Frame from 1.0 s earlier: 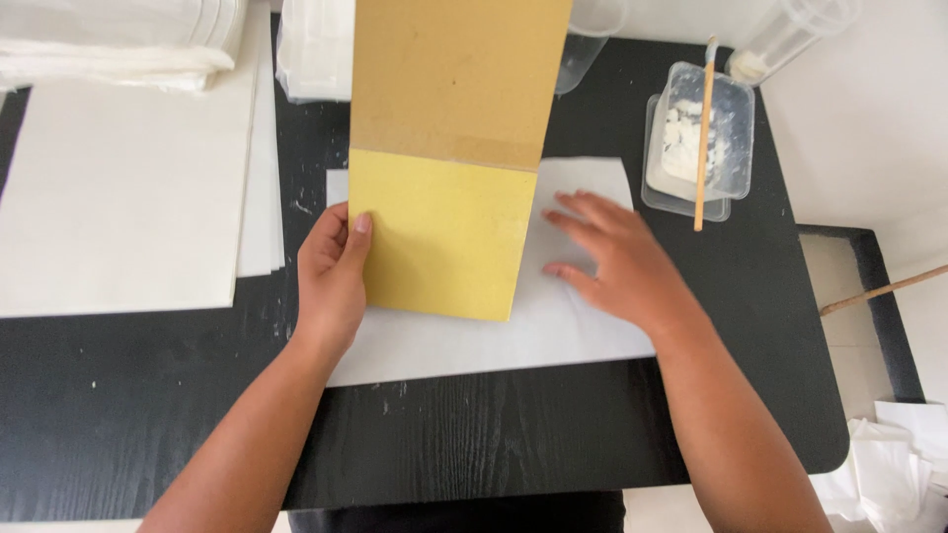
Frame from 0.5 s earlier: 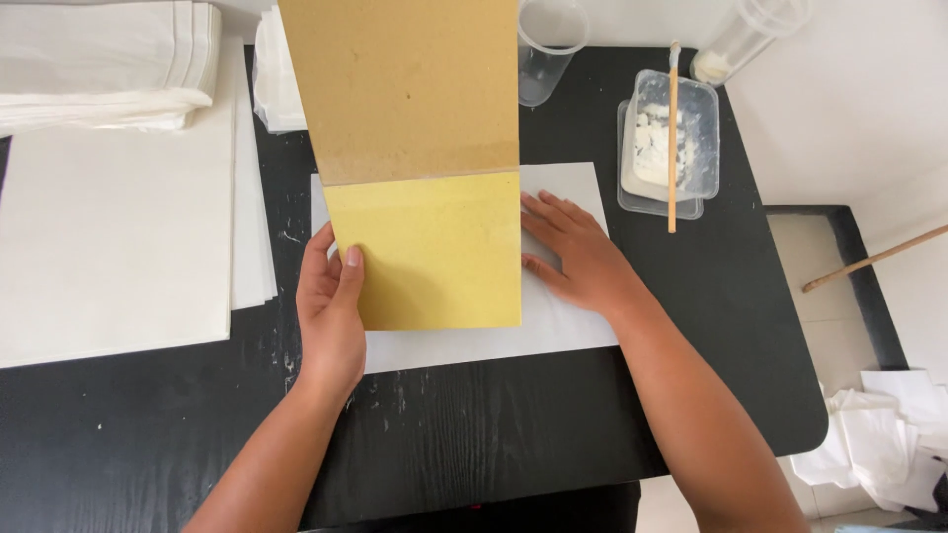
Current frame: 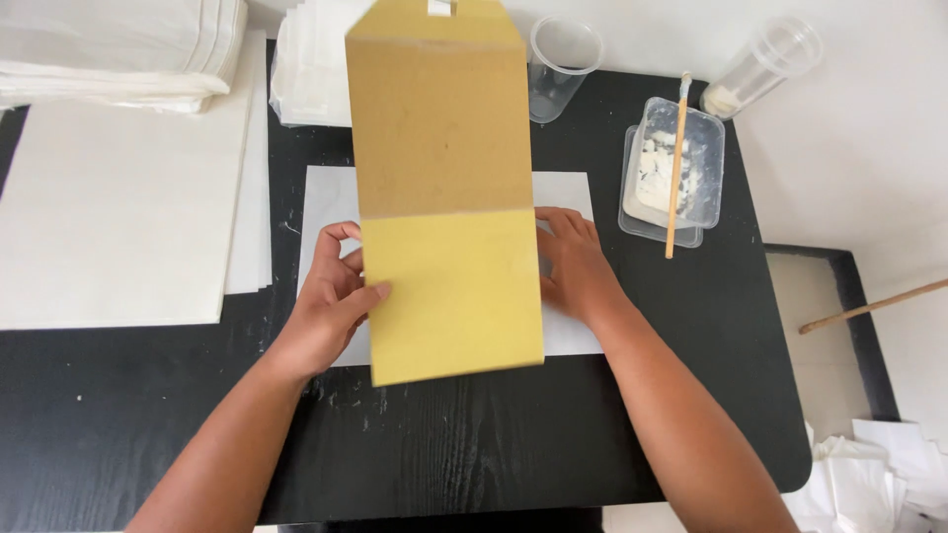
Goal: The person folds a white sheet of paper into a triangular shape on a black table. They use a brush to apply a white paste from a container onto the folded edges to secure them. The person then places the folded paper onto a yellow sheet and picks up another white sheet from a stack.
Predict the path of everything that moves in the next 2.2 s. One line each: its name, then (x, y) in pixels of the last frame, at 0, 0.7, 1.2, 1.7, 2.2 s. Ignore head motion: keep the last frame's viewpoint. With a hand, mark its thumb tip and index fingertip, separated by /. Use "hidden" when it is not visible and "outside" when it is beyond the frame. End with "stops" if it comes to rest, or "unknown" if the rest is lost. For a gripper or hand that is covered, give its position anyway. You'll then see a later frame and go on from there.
yellow and brown cardboard template: (447, 200) (447, 238) (450, 270) (441, 291) (452, 306)
left hand: (381, 286)/(368, 237) (370, 301)/(376, 229) (382, 253)/(406, 236) (368, 250)/(346, 266) (396, 209)/(384, 179)
right hand: (513, 265)/(512, 239) (518, 251)/(512, 222) (529, 250)/(515, 225) stops

